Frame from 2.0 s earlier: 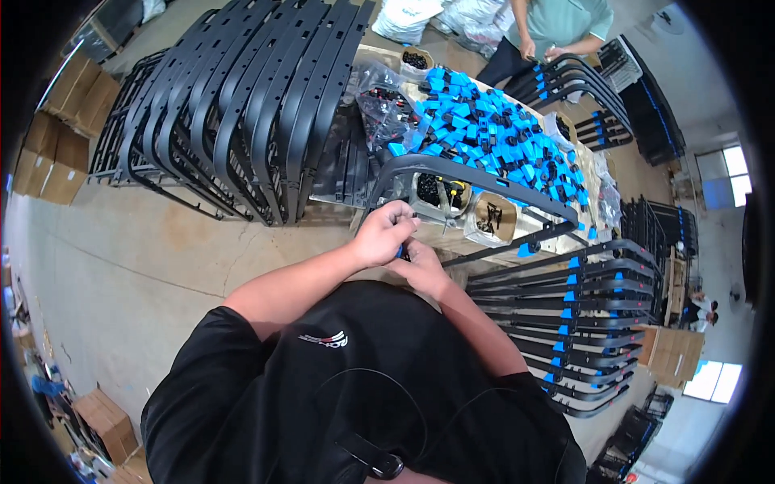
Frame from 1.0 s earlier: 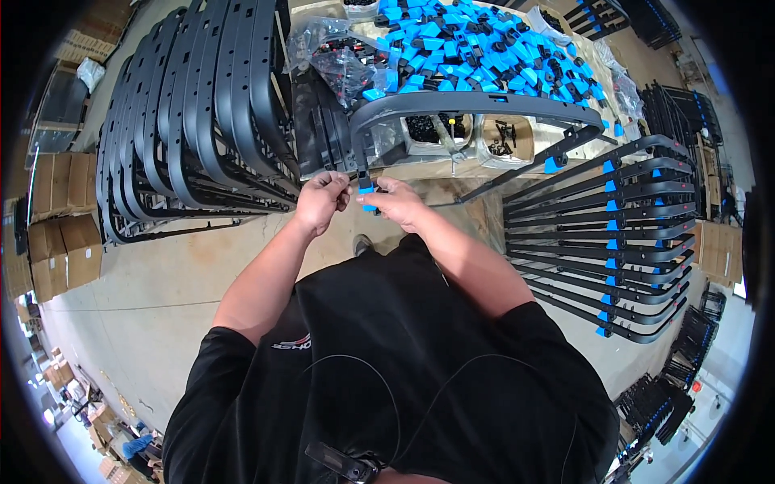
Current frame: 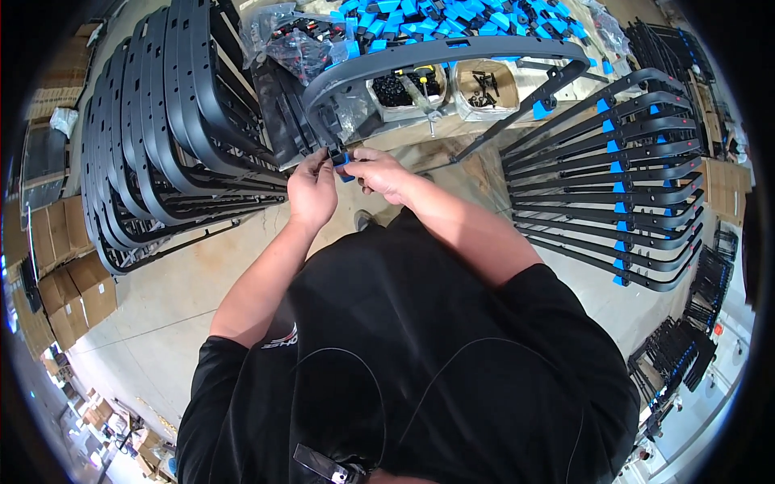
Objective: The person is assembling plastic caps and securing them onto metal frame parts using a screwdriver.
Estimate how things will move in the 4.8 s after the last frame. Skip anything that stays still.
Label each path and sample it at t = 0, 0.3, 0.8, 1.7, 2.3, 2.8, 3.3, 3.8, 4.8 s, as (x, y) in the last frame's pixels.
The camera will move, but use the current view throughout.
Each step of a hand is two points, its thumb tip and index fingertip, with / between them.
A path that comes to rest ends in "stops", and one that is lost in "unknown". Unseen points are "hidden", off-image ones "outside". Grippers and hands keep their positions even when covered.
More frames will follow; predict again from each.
left hand: (325, 163)/(323, 156) (359, 195)/(356, 176) (349, 184)/(349, 174) (331, 156)/(324, 165) stops
right hand: (342, 167)/(340, 167) (369, 134)/(347, 158) (362, 164)/(355, 170) (344, 149)/(342, 147) (342, 139)/(347, 155) (346, 150)/(343, 146) (347, 152)/(344, 143) (340, 142)/(346, 155) (346, 151)/(343, 146)

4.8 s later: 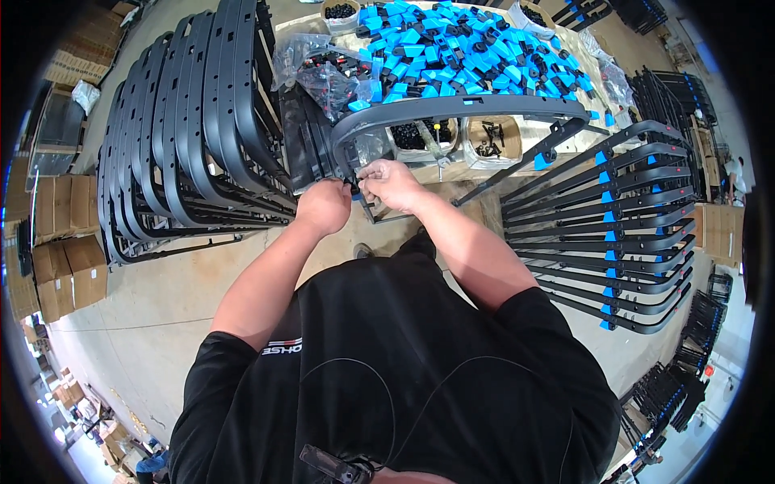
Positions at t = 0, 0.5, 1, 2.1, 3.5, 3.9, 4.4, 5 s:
left hand: (347, 188)/(339, 195) (347, 188)/(338, 196) (348, 188)/(341, 196) (353, 194)/(348, 202) (331, 246)/(332, 249) (306, 280)/(299, 276) (305, 275)/(298, 271) (304, 285)/(299, 290)

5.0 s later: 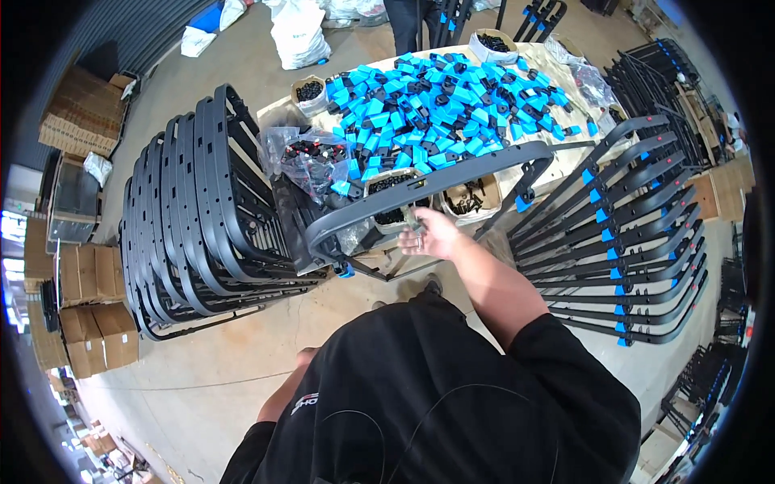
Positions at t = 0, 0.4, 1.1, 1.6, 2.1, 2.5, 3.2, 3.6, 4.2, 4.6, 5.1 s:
black U-shaped metal frame: (426, 184) (426, 184) (426, 184) (426, 184) (426, 184) (426, 184) (426, 184) (426, 184) (416, 196) (415, 200) (404, 198)
yellow and black screwdriver: (405, 215) (404, 217) (348, 284) (310, 281) (317, 270) (317, 275) stops
metal ratchet wrench: (411, 220) (419, 234) (431, 246) (428, 270) (441, 295) (433, 304) (386, 279) (388, 268) (412, 222) (410, 223) (329, 254)
left hand: (324, 348)/(319, 353) (352, 320)/(353, 324) (358, 297)/(339, 276) (311, 277)/(311, 276) (321, 262)/(320, 264) (323, 270)/(320, 267) (325, 267)/(324, 266) (329, 268)/(326, 269) stops
right hand: (413, 208)/(406, 228) (412, 250)/(423, 256) (444, 265)/(450, 251) (430, 279)/(437, 277) (439, 305)/(450, 293) (432, 313)/(442, 306) (387, 288)/(389, 284) (380, 257)/(390, 261) (416, 212)/(409, 187) (414, 211)/(410, 187) (355, 245)/(338, 224)

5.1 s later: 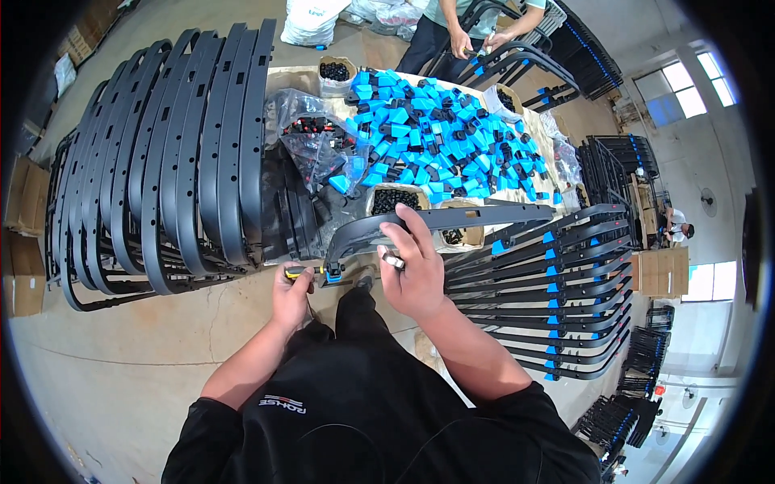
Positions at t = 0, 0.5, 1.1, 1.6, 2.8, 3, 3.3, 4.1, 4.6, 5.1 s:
black U-shaped metal frame: (441, 218) (442, 217) (448, 271) (451, 282) (447, 222) (443, 203) stops
yellow and black screwdriver: (298, 273) (297, 274) (305, 305) (307, 312) (300, 278) (299, 272) (298, 271) (340, 313) (401, 236) (402, 215)
metal ratchet wrench: (394, 260) (403, 254) (419, 314) (419, 329) (424, 283) (413, 282) (417, 260) (407, 230) stops
left hand: (309, 271)/(303, 271) (308, 270)/(301, 270) (313, 304)/(306, 302) (313, 312)/(308, 311) (307, 276)/(302, 276) (305, 269)/(300, 268) (306, 268)/(301, 267) (341, 314)/(338, 308) (321, 291)/(320, 289) (324, 276)/(326, 284)
right hand: (387, 253)/(386, 227) (389, 255)/(382, 236) (395, 305)/(407, 296) (398, 319)/(407, 314) (400, 279)/(409, 268) (403, 287)/(408, 280) (405, 225)/(418, 213) (343, 327)/(344, 307) (392, 247)/(389, 253) (353, 265)/(348, 281)

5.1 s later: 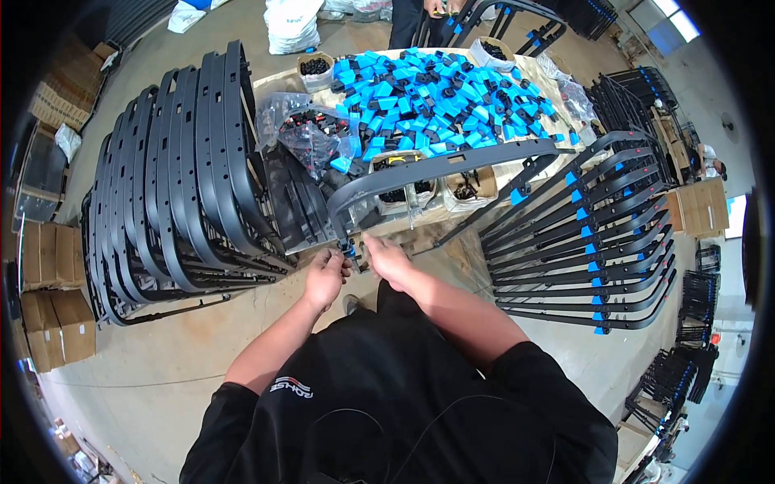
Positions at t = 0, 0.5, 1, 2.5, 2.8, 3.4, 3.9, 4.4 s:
blue and black plastic cap: (349, 252) (351, 248) (352, 249) (358, 252) (359, 250) (346, 252) (349, 257) (368, 219)
left hand: (340, 252)/(344, 260) (343, 245)/(332, 253) (342, 244)/(332, 251) (330, 244)/(324, 249) (331, 244)/(325, 250) (326, 240)/(329, 249) (313, 256)/(324, 259) (326, 280)/(332, 288)
right hand: (366, 236)/(365, 254) (349, 229)/(350, 243) (348, 230)/(348, 246) (341, 233)/(341, 232) (350, 232)/(345, 239) (338, 230)/(332, 257) (342, 240)/(332, 264) (370, 205)/(363, 231)

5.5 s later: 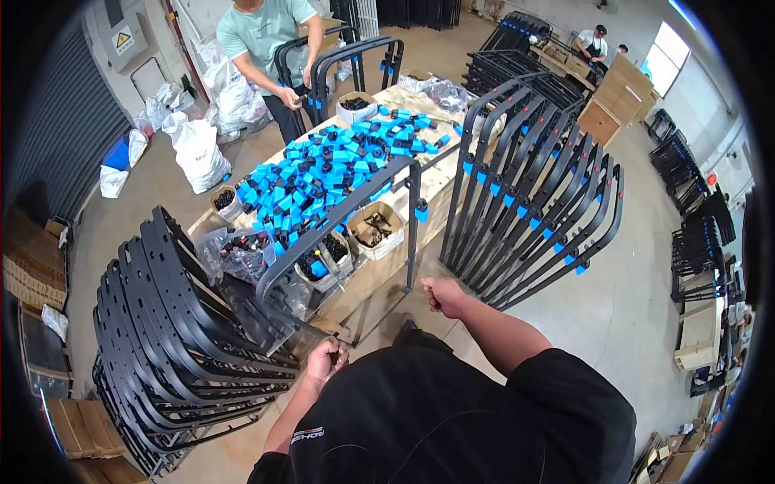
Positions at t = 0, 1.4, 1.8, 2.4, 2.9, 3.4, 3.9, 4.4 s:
left hand: (336, 346)/(336, 349) (406, 217)/(412, 220) (404, 216)/(414, 222) (401, 219)/(403, 224) (400, 218)/(407, 221) (405, 215)/(408, 217) (405, 214)/(413, 222) (406, 220)/(410, 223)
right hand: (421, 282)/(427, 291) (421, 213)/(422, 211) (420, 214)/(422, 212) (420, 214)/(423, 213) (419, 215)/(421, 213) (419, 214)/(422, 213) (420, 214)/(422, 213) (413, 214)/(420, 213)

